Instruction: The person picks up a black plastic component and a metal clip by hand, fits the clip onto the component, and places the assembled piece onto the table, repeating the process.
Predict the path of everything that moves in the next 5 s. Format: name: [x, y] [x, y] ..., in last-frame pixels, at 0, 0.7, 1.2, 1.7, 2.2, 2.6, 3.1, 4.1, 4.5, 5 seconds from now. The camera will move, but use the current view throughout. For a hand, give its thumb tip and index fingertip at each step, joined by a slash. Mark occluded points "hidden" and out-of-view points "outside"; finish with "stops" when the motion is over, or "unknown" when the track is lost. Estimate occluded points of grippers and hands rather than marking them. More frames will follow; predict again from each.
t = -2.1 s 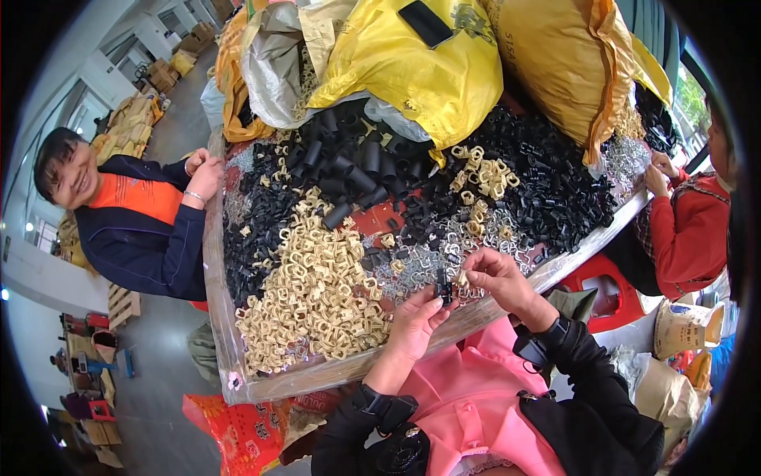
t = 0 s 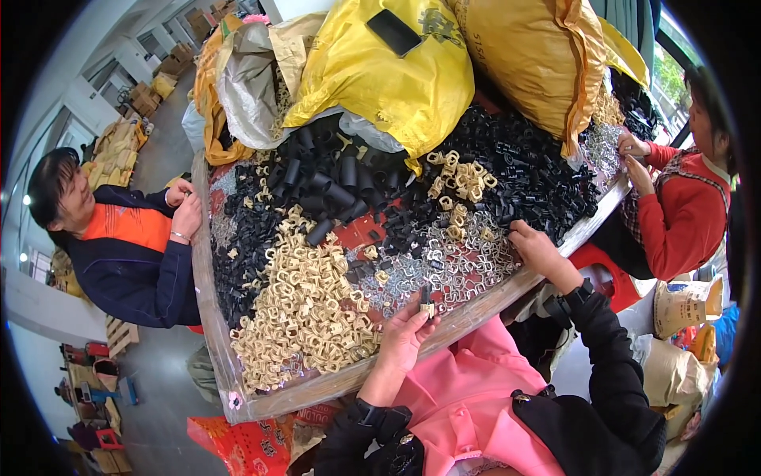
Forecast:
black plastic latch core: [426, 297] [435, 295] [434, 299] [394, 289] [333, 278] [376, 302] [395, 322] hidden hidden hidden
beige plastic clip: [428, 311] [438, 305] [436, 306] [393, 300] [333, 289] [376, 306] hidden hidden hidden hidden
small black plastic cover piece: hidden [483, 277] [435, 288] [397, 283] [333, 271] hidden hidden hidden hidden hidden
black plastic tube: hidden hidden hidden hidden [359, 220] [405, 291] [420, 317] [442, 329] [451, 338] [536, 332]
left hand: [422, 312]/[426, 303] [433, 307]/[436, 296] [431, 305]/[437, 294] [391, 301]/[403, 297] [330, 285]/[332, 280] [378, 307]/[380, 293] [399, 319]/[402, 306] [421, 315]/[422, 296] [432, 287]/[438, 263] [418, 245]/[404, 226]
right hand: [519, 246]/[516, 240] [487, 269]/[483, 266] [443, 300]/[444, 294] [396, 261]/[395, 252] [366, 233]/[358, 211] [418, 306]/[392, 287] [428, 331]/[410, 310] [435, 348]/[408, 316] [453, 352]/[435, 330] [535, 346]/[528, 323]

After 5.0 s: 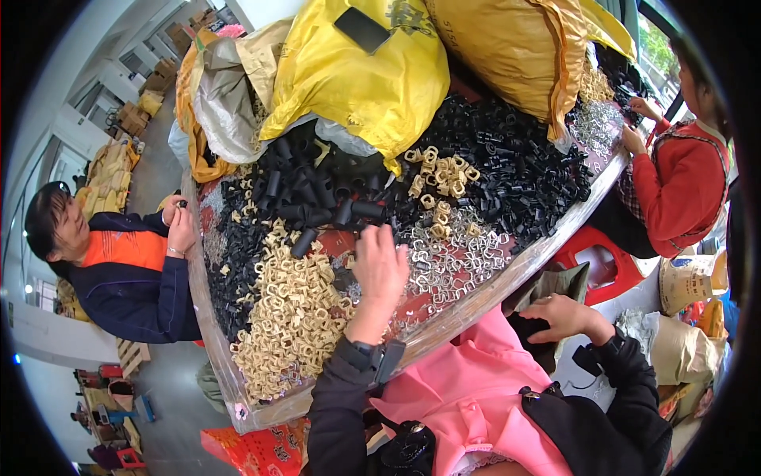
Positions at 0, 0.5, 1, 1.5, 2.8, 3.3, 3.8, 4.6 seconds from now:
black plastic latch core: hidden hidden hidden [352, 279] [402, 173] [371, 311] [386, 320] [392, 304]
left hand: [403, 247]/[387, 228] [343, 268]/[334, 254] [346, 289]/[339, 281] [357, 292]/[348, 283] [393, 151]/[403, 161] [350, 294]/[369, 294] [402, 325]/[400, 311] [406, 297]/[409, 302]
right hand: [532, 341]/[523, 317] [450, 272]/[447, 264] [438, 253]/[436, 247] [461, 254]/[465, 248] [486, 233]/[486, 227] [429, 299]/[432, 296] [423, 303]/[427, 297] [426, 299]/[426, 290]

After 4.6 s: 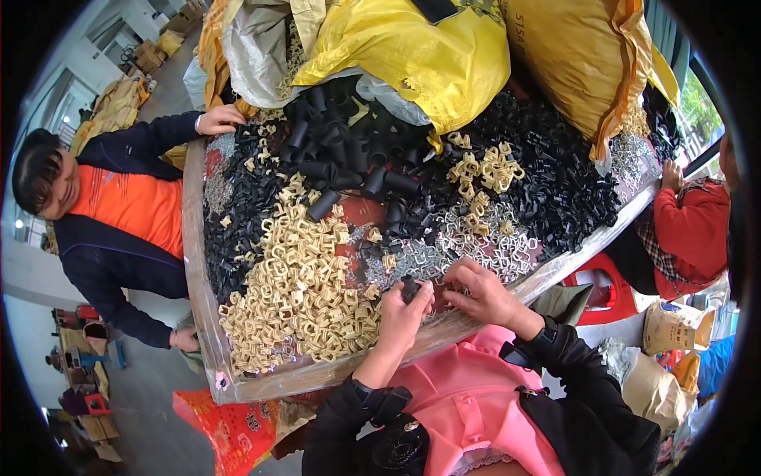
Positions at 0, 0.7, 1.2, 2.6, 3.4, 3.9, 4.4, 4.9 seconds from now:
black plastic latch core: [410, 290] [439, 304] [453, 312] [460, 292] [455, 292] [459, 291] [451, 292] [459, 305]
left hand: [428, 285]/[429, 291] [441, 298]/[448, 295] [442, 306]/[453, 296] [450, 299]/[460, 290] [444, 300]/[454, 286] [448, 302]/[457, 285] [444, 303]/[453, 286] [450, 314]/[461, 300]
right hand: [449, 291]/[451, 281] [457, 310]/[456, 302] [464, 320]/[465, 313] [503, 250]/[507, 248] [480, 280]/[478, 280] [477, 282]/[476, 281] [476, 289]/[476, 286] [470, 311]/[476, 305]

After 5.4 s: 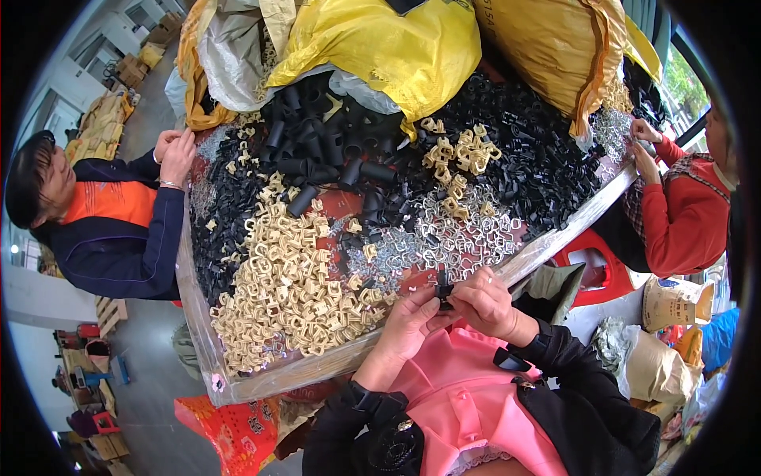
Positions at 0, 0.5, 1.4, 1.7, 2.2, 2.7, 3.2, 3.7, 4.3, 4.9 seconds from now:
black plastic latch core: [444, 289] [437, 290] [375, 307] [383, 301] [394, 304] [380, 315] [425, 291] [456, 284] [448, 295] [433, 298]
beige plastic clip: hidden hidden hidden hidden hidden [399, 308] [438, 289] [446, 294] [457, 301] [435, 311]
left hand: [434, 299]/[445, 287] [430, 302]/[441, 292] [370, 318]/[375, 304] [379, 318]/[384, 303] [387, 322]/[392, 303] [376, 333]/[378, 311] [425, 309]/[422, 283] [448, 300]/[453, 280] [442, 309]/[447, 292] [429, 313]/[434, 302]
right hand: [456, 297]/[458, 291] [448, 304]/[448, 295] [411, 299]/[409, 292] [414, 293]/[415, 287] [407, 303]/[410, 295] [403, 316]/[402, 308] [436, 278]/[431, 282] [468, 278]/[464, 275] [467, 292]/[463, 301] [448, 294]/[451, 285]

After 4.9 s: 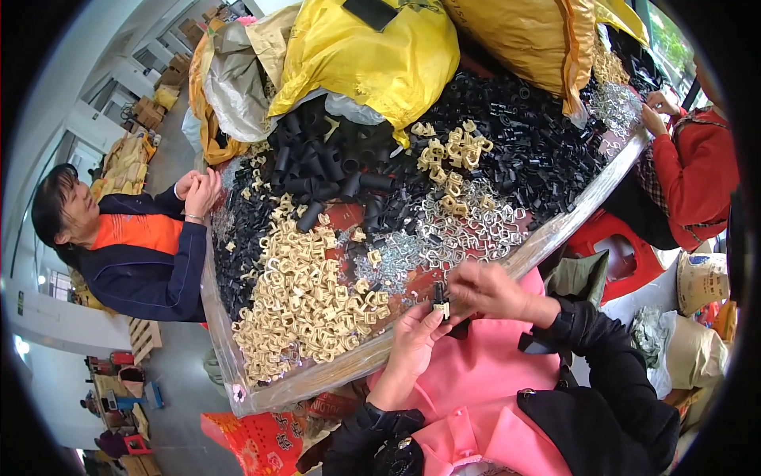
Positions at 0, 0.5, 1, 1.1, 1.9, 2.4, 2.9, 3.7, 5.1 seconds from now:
black plastic latch core: [440, 296] [418, 286] [448, 269] [455, 266] [399, 277] [381, 292] [415, 273] [434, 295] hidden
beige plastic clip: [442, 309] [422, 297] [449, 280] [454, 278] [396, 288] [378, 304] [411, 280] [429, 298] hidden
small black plastic cover piece: hidden hidden [453, 258] [458, 255] [403, 269] [384, 284] [421, 267] hidden hidden
black plastic tube: [377, 182] [377, 182] [377, 182] [377, 182] [377, 182] [381, 181] [475, 221] [453, 286] [452, 305]
left hand: [436, 312]/[442, 301] [417, 298]/[421, 288] [447, 278]/[448, 266] [450, 276]/[455, 266] [391, 284]/[405, 281] [373, 299]/[382, 287] [403, 277]/[411, 264] [426, 294]/[433, 282] [437, 292]/[435, 274]
right hand: [452, 290]/[456, 281] [445, 246]/[446, 237] [462, 281]/[464, 271] [466, 277]/[468, 264] [421, 231]/[420, 219] [396, 189]/[392, 171] [455, 221]/[455, 217] [458, 285]/[443, 267] [468, 309]/[432, 286]

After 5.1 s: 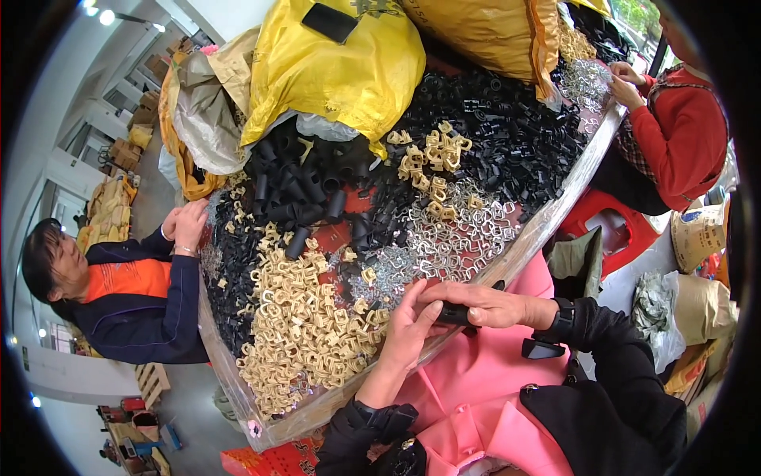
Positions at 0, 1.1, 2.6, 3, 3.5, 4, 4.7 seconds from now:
black plastic tube: [453, 313] [477, 304] [548, 301] [577, 289] [564, 271] [516, 317] hidden
left hand: [436, 302]/[431, 283] [470, 307]/[450, 269] [515, 283]/[512, 260] [494, 277]/[494, 262] [485, 286]/[485, 269] [493, 261]/[508, 260] [364, 271]/[348, 254]
right hand: [470, 316]/[430, 298] [501, 330]/[453, 284] [537, 321]/[530, 303] [583, 269]/[561, 273] [577, 228]/[544, 243] [526, 276]/[482, 291] [560, 293]/[562, 274]

